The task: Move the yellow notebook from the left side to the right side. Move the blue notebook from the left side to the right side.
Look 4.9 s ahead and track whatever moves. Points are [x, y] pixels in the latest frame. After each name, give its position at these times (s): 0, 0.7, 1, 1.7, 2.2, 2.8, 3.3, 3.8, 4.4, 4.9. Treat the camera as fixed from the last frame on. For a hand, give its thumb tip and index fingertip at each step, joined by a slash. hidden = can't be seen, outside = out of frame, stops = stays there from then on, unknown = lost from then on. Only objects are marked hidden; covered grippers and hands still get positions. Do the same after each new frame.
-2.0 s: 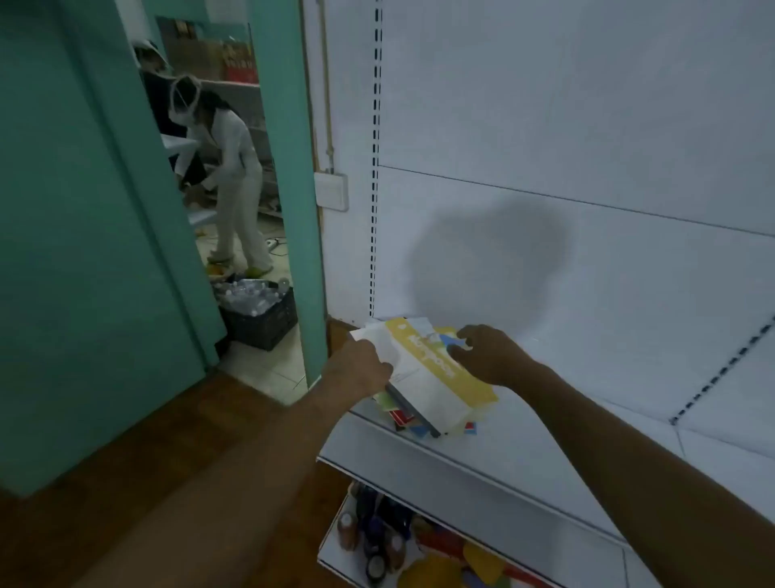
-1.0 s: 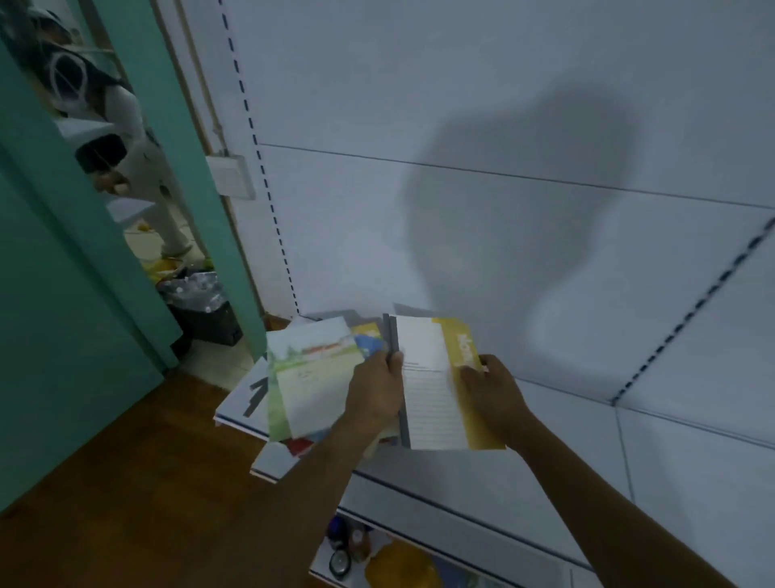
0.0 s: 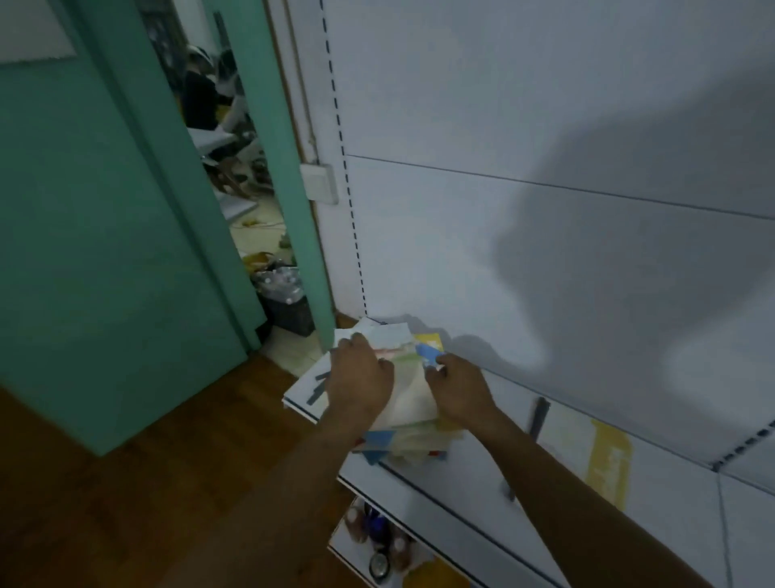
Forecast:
pale notebook with red and green picture: [397, 378] [415, 382] [591, 447] [723, 562] [726, 553] stops
white notebook with blue stripe: hidden hidden [377, 383] [377, 383] [390, 384] [414, 391] outside hidden outside outside
left hand: [383, 354]/[364, 344] [384, 380]/[364, 363] [560, 435]/[532, 407] [698, 529]/[667, 489] [362, 370]/[347, 359] [374, 395]/[365, 387] outside unknown
right hand: [428, 365]/[433, 370] [433, 375]/[440, 389] [632, 451]/[646, 464] [774, 579]/outside [433, 387]/[437, 406] [427, 399]/[436, 404] outside unknown

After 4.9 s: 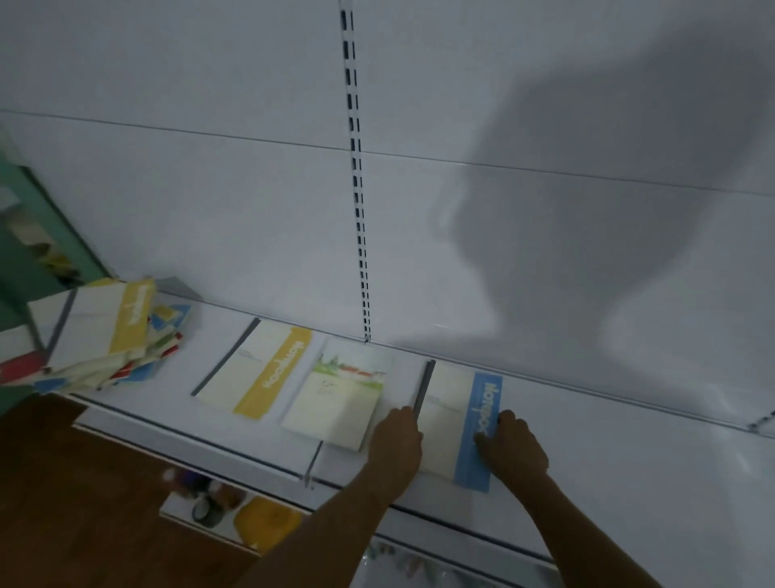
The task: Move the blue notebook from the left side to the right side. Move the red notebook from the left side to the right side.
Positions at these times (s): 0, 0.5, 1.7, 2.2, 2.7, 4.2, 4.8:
white notebook with yellow stripe: [102, 323] [102, 323] [91, 319] [97, 322] [172, 329] [251, 370] [251, 370]
white notebook with red stripe: [19, 354] [19, 354] [19, 354] [19, 354] [19, 354] [30, 337] [98, 365]
left hand: [418, 424]/[411, 420] [183, 390]/[176, 395] outside [42, 322]/[45, 317] [114, 304]/[134, 296] [22, 319]/[30, 313] [84, 353]/[103, 349]
right hand: [477, 430]/[500, 426] [242, 357]/[249, 351] [105, 308]/[139, 300] [103, 314]/[134, 309] [170, 319]/[190, 329] [101, 322]/[114, 329] [173, 350]/[194, 359]

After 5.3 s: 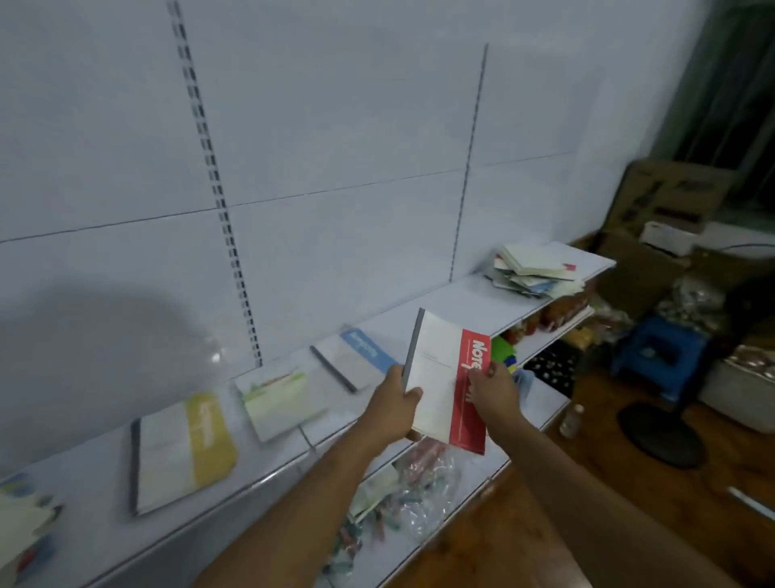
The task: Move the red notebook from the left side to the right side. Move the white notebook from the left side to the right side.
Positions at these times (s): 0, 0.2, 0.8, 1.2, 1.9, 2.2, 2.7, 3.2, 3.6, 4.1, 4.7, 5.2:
white notebook with red stripe: [447, 379] [537, 363] [562, 308] [458, 298] [407, 331] stops
plain cream-white notebook: [18, 521] [18, 521] [18, 521] [18, 521] [18, 521] [18, 521] [18, 521] [18, 521] [18, 521] [18, 521] outside outside
left hand: [416, 385]/[412, 371] [509, 368]/[501, 356] [533, 301]/[534, 308] [438, 301]/[432, 301] [399, 345]/[396, 343] [382, 317]/[379, 322] [163, 469]/[160, 481] outside unknown
right hand: [476, 370]/[473, 370] [562, 357]/[566, 354] [582, 298]/[591, 293] [472, 286]/[471, 278] [417, 317]/[420, 317] [387, 312]/[382, 310] [172, 404]/[170, 414] outside unknown

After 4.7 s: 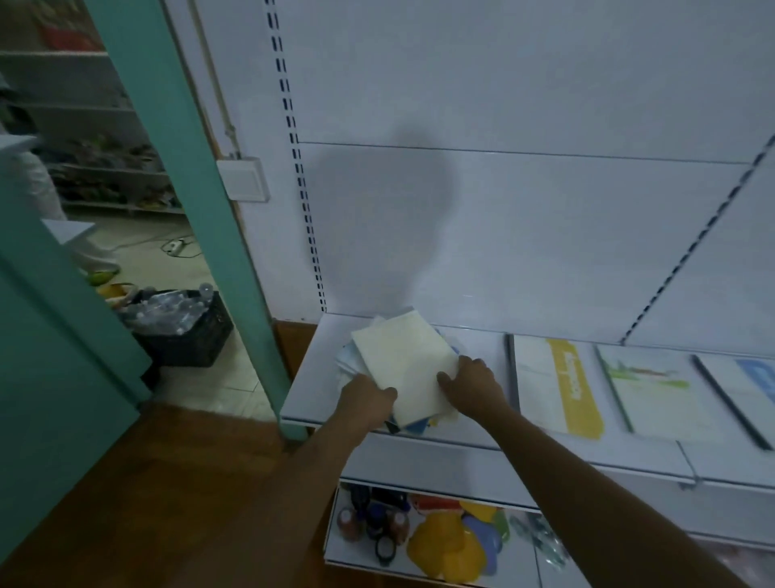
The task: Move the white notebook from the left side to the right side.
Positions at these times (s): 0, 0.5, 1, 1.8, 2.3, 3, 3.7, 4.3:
plain cream-white notebook: [407, 365] [416, 366] [696, 457] outside outside outside outside outside
left hand: [391, 392]/[384, 396] [405, 364]/[388, 377] [663, 452]/[636, 450] outside outside outside outside [757, 493]/[743, 499]
right hand: [440, 370]/[459, 365] [446, 365]/[465, 370] [761, 497]/[750, 519] unknown

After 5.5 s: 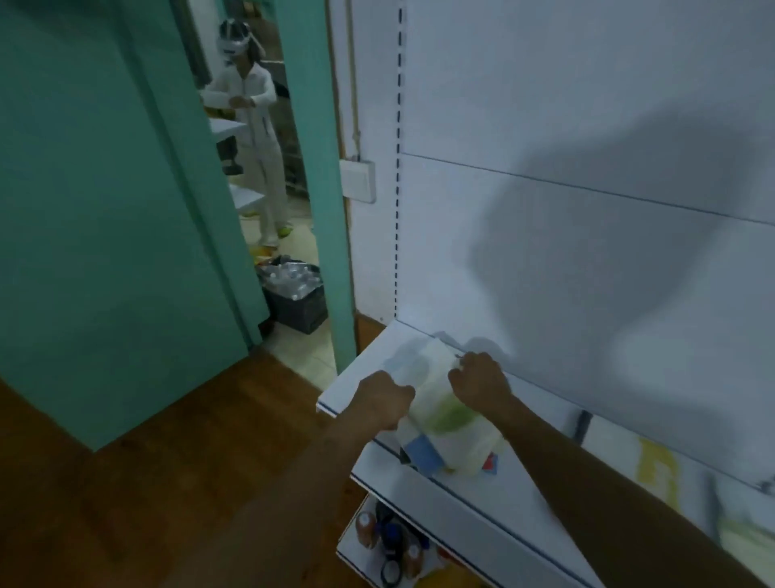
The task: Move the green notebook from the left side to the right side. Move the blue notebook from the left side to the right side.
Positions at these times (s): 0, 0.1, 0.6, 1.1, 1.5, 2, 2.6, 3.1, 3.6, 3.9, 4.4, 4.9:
notebook with green landscape cover: [438, 400] [444, 405] [446, 416] outside outside outside outside outside stops
white notebook with blue stripe: [420, 452] [420, 452] [420, 452] [420, 452] [420, 452] [420, 452] [420, 452] [420, 452] [447, 419] [435, 421] [455, 419] [709, 538]
left hand: [409, 388]/[404, 402] [419, 387]/[410, 395] [425, 400]/[421, 398] [652, 556]/[657, 480] outside outside [765, 561]/[738, 522] [661, 496]/[641, 483] [422, 406]/[411, 386] [411, 416]/[391, 386] [430, 416]/[417, 415] [662, 512]/[634, 517]
right hand: [456, 374]/[463, 374] [464, 383]/[474, 387] [473, 406]/[490, 420] outside outside outside outside [687, 482]/[687, 467] [470, 414]/[469, 411] [457, 425]/[463, 419] [473, 439]/[497, 432] outside

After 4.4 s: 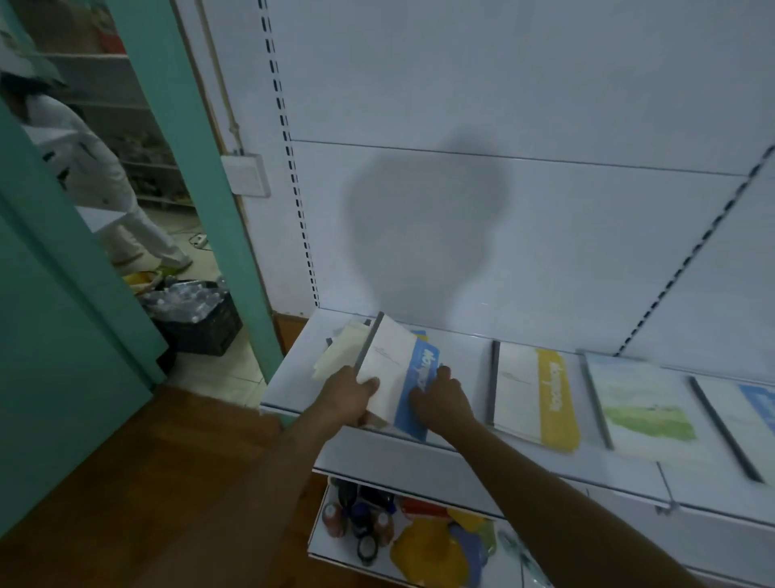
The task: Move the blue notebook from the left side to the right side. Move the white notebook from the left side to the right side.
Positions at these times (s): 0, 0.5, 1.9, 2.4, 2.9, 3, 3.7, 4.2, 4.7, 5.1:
white notebook with blue stripe: [397, 373] [587, 393] outside outside [766, 436] [769, 435] hidden hidden hidden hidden
plain cream-white notebook: [343, 349] [343, 349] [343, 349] [343, 349] [343, 349] [343, 349] [343, 349] [343, 349] [343, 349] [369, 370]
left hand: [376, 375]/[364, 379] [559, 385]/[543, 397] outside outside/[768, 425] [773, 454]/[738, 432] outside/[734, 430] [496, 506]/[488, 504] [316, 567]/[313, 572] [328, 396]/[328, 406] [348, 367]/[341, 380]
right hand: [416, 383]/[434, 373] [634, 402]/[640, 413] outside outside outside outside [522, 422]/[515, 422] [335, 476]/[334, 484] [336, 347]/[339, 335] [375, 342]/[387, 330]

